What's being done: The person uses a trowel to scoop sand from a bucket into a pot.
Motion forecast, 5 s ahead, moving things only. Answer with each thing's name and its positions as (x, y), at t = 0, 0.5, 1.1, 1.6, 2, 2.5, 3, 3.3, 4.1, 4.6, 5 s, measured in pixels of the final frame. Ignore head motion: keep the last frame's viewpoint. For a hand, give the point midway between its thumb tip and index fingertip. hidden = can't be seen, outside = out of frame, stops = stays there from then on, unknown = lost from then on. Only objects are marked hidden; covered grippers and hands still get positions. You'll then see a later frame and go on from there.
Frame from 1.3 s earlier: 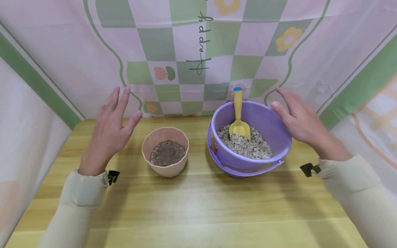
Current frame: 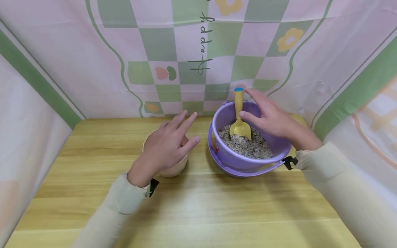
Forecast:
yellow plastic trowel with blue tip: (239, 117) (239, 117) (239, 117) (239, 117) (237, 117) (237, 117) (238, 117) (239, 118) (240, 119) (245, 115) (251, 115)
left hand: (206, 125) (227, 134) (232, 135) stops
right hand: (250, 100) (246, 97) (245, 100) (246, 104) (245, 101) (243, 97) (241, 96) (243, 98) (243, 105) (252, 101) (257, 96)

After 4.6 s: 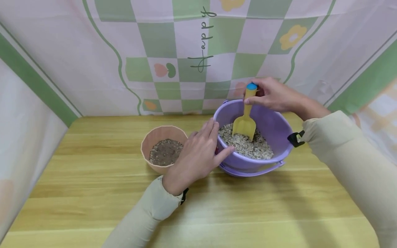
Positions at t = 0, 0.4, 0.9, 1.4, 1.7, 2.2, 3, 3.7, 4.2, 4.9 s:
yellow plastic trowel with blue tip: (246, 114) (252, 114) (260, 115) (269, 118) (273, 121) (277, 124) (274, 125) (274, 125) (269, 126) (267, 128)
right hand: (254, 100) (259, 94) (272, 99) (280, 100) (284, 103) (290, 107) (286, 108) (286, 109) (281, 110) (278, 111)

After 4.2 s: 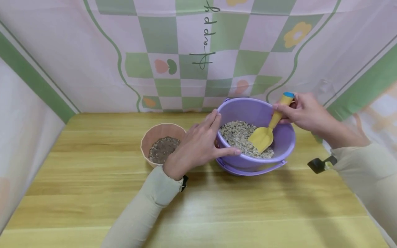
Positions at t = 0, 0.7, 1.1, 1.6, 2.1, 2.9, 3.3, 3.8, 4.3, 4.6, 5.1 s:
yellow plastic trowel with blue tip: (272, 125) (269, 127) (269, 128) (268, 128) (265, 129) (259, 130) (258, 130) (259, 129) (258, 129) (258, 129) (260, 126)
right hand: (284, 109) (281, 110) (280, 111) (280, 110) (278, 110) (273, 111) (272, 111) (273, 111) (274, 110) (276, 110) (279, 108)

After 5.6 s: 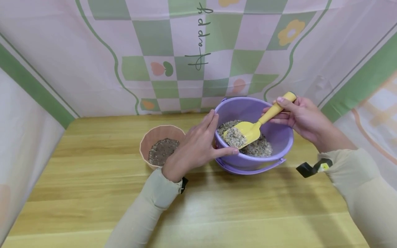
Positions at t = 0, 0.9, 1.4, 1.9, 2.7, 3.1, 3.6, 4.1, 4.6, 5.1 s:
yellow plastic trowel with blue tip: (259, 122) (265, 116) (269, 111) (260, 111) (245, 110) (230, 112) (213, 115) (203, 120) (196, 122) (191, 124)
left hand: (236, 130) (235, 129) (234, 130) (224, 131) (186, 142) (174, 144) (168, 143) stops
right hand: (282, 103) (293, 98) (298, 93) unknown

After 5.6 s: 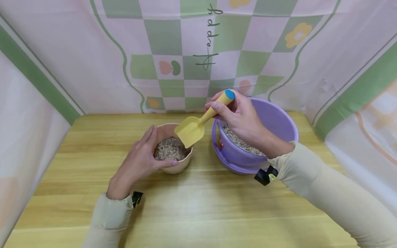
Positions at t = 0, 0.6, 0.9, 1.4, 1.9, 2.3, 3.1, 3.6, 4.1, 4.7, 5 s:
yellow plastic trowel with blue tip: (204, 119) (225, 107) (243, 103) (278, 102) (281, 111) (283, 115) (279, 117) (275, 120) (273, 120) (270, 122) (266, 123)
right hand: (220, 102) (250, 88) (273, 84) (310, 86) (307, 96) (304, 99) (297, 99) (291, 101) (292, 100) (289, 103) (287, 103)

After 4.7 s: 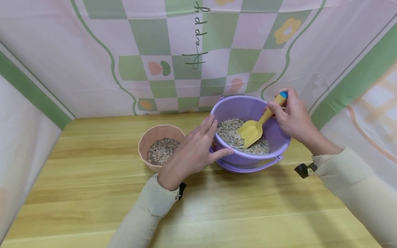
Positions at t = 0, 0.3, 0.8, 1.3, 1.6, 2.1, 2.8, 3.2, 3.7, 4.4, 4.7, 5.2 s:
yellow plastic trowel with blue tip: (262, 121) (258, 122) (257, 121) (256, 122) (253, 123) (253, 124) (251, 125) (251, 125) (252, 123) (255, 119) (259, 117) (264, 114)
right hand: (280, 100) (278, 101) (276, 100) (275, 101) (271, 103) (272, 103) (270, 104) (272, 103) (274, 102) (283, 97) (286, 96) (292, 93)

